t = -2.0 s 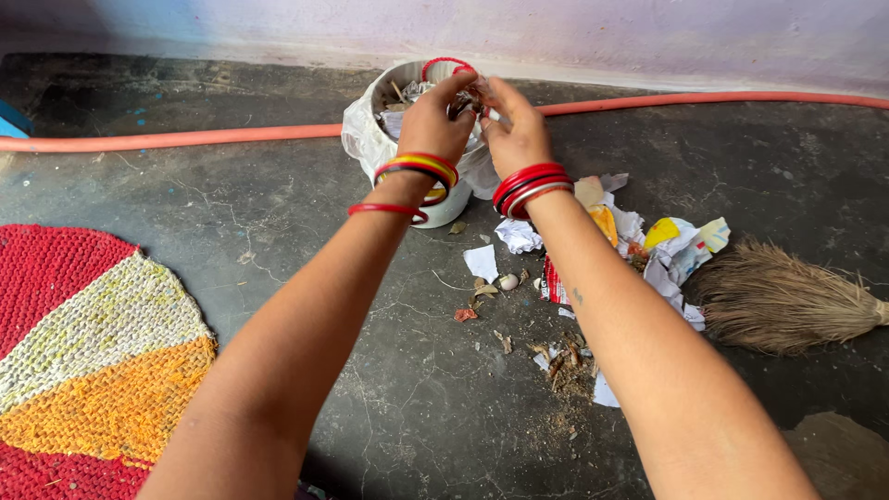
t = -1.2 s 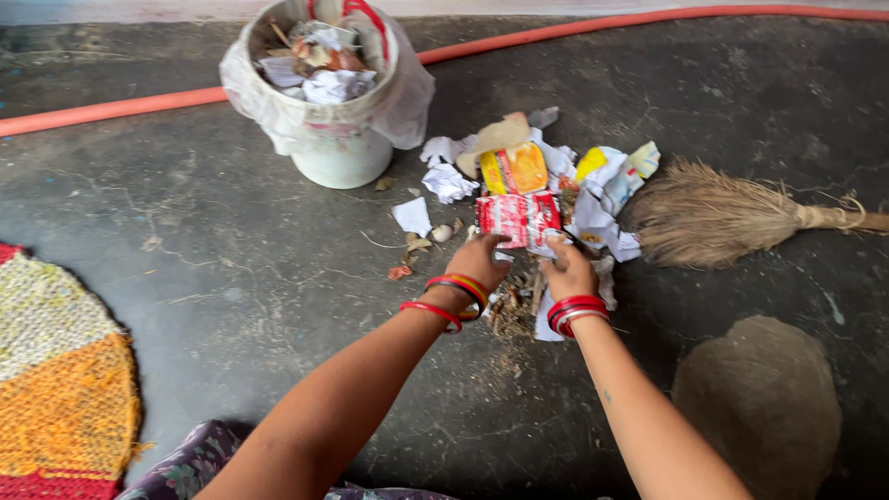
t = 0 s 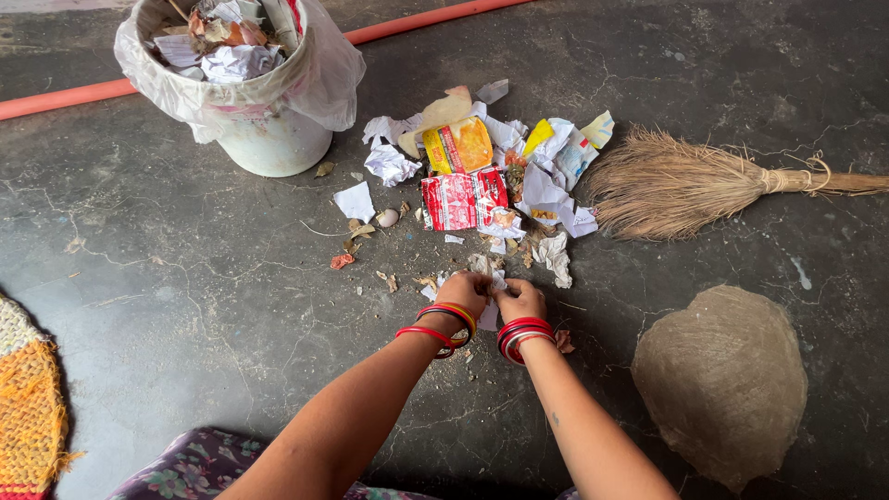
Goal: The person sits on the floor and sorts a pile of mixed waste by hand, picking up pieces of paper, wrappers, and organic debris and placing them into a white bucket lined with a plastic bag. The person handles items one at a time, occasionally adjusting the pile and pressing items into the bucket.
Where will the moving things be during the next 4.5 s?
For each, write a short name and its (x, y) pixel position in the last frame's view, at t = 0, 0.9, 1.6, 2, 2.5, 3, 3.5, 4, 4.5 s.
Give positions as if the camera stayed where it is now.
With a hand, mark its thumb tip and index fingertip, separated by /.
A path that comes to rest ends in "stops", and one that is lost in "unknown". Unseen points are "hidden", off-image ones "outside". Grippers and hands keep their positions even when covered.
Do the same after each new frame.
flat white paper scrap with debris: (490, 300) (461, 279) (327, 126) (261, 29) (272, 65) stops
crumpled grey paper: (553, 257) (553, 257) (553, 257) (553, 257) (553, 257) (556, 247) (537, 247) (529, 244) (501, 255)
left hand: (485, 295)/(490, 283) (461, 278)/(457, 253) (328, 141)/(333, 102) (246, 26)/outside (344, 147)/(345, 114) (476, 268)/(487, 235) (510, 268)/(523, 233) (510, 272)/(527, 233) (497, 270)/(511, 236)
right hand: (496, 290)/(510, 284) (477, 271)/(475, 264) (376, 134)/(376, 117) (298, 36)/(312, 1) (403, 167)/(409, 135) (527, 258)/(546, 240) (524, 262)/(556, 239) (511, 261)/(550, 225) (499, 260)/(510, 237)

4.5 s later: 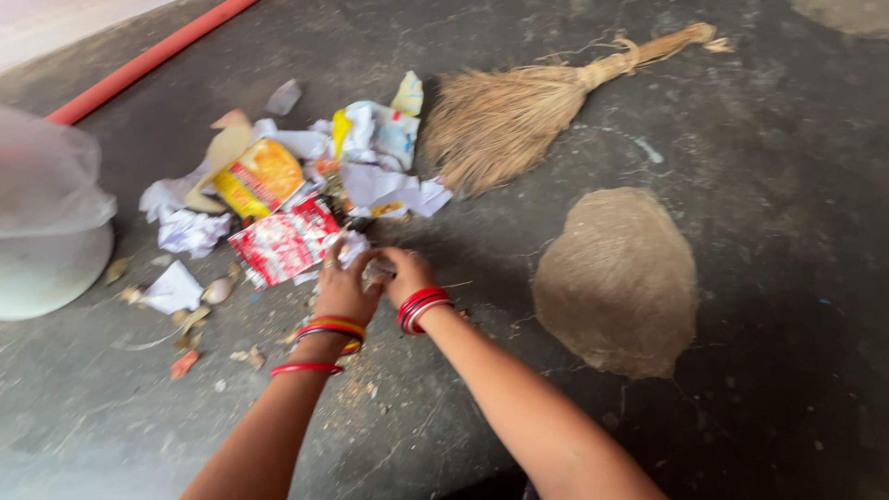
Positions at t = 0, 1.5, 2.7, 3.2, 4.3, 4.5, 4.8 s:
red and white wrapper: (285, 240) (285, 240) (285, 240) (285, 240) (285, 240) (285, 261) (260, 272)
crumpled grey paper: (378, 269) (102, 239) outside stops
small crumpled white paper: (353, 247) (353, 247) (353, 247) hidden (357, 262) (340, 274) (294, 269)
left hand: (378, 288)/(375, 249) (55, 256)/(32, 242) (56, 278)/outside (289, 308)/(247, 248) (358, 299)/(330, 256) (346, 297)/(321, 256) (311, 286)/(293, 247)
right hand: (378, 276)/(378, 248) (137, 233)/(134, 200) (221, 254)/(228, 220) (345, 258)/(353, 235) (377, 295)/(361, 273) (362, 293)/(353, 276) (323, 281)/(312, 266)

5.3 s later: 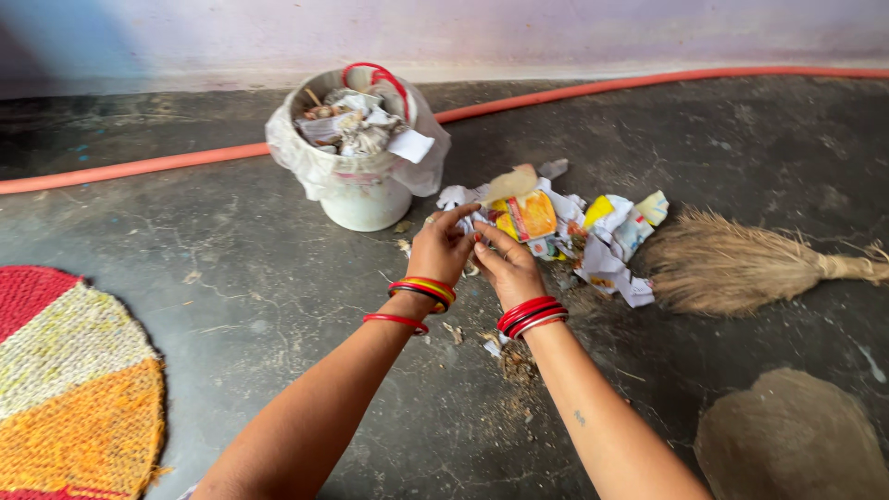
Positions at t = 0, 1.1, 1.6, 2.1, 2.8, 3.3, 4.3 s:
red and white wrapper: hidden (385, 120) (383, 138) (380, 134) stops
small crumpled white paper: (469, 222) (363, 128) hidden hidden hidden hidden hidden
left hand: (473, 237)/(475, 207) (377, 152)/(378, 138) (383, 167)/(381, 159) (383, 138)/(378, 149) (439, 203)/(412, 150) (564, 291)/(550, 245) (588, 268)/(578, 247)
right hand: (481, 248)/(475, 226) (381, 202)/(385, 150) (380, 200)/(405, 162) (381, 193)/(387, 121) (489, 287)/(514, 230) (558, 319)/(588, 270) (581, 294)/(587, 262)

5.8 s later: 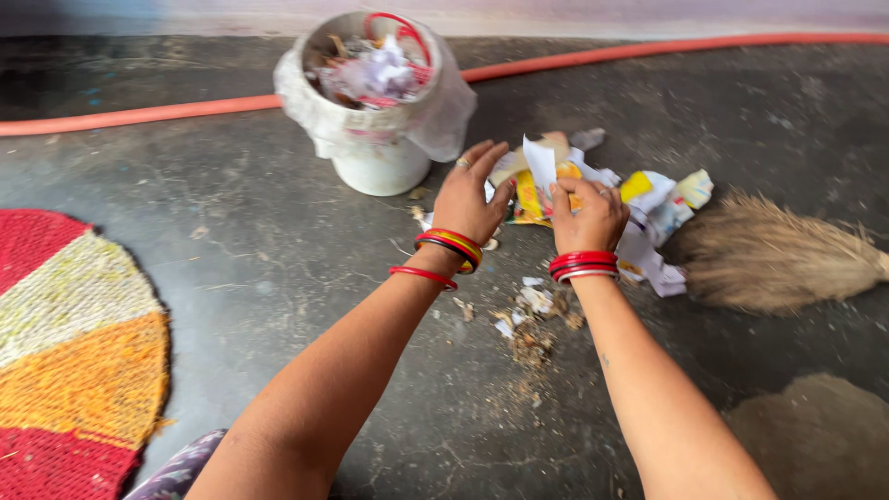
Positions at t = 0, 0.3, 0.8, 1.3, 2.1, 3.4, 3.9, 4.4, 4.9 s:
folded white paper piece: (539, 167) (466, 81) (376, 99) hidden hidden (394, 97) hidden hidden hidden
crumpled white paper ball: (471, 196) (471, 196) (471, 196) (471, 196) (471, 196) (498, 171) (429, 75) (367, 76) (384, 86)
left hand: (510, 182)/(502, 143) (410, 133)/(388, 78) (378, 138)/(371, 133) (400, 187)/(395, 146) (377, 97)/(376, 97) (478, 200)/(487, 166) (413, 100)/(411, 66) (356, 97)/(355, 104) (373, 99)/(362, 116)
right hand: (555, 187)/(561, 188) (479, 107)/(483, 104) (388, 128)/(397, 123) (391, 156)/(402, 132) (432, 182)/(429, 126) (481, 223)/(505, 182) (427, 157)/(443, 92) (372, 159)/(386, 111) (389, 145)/(398, 128)

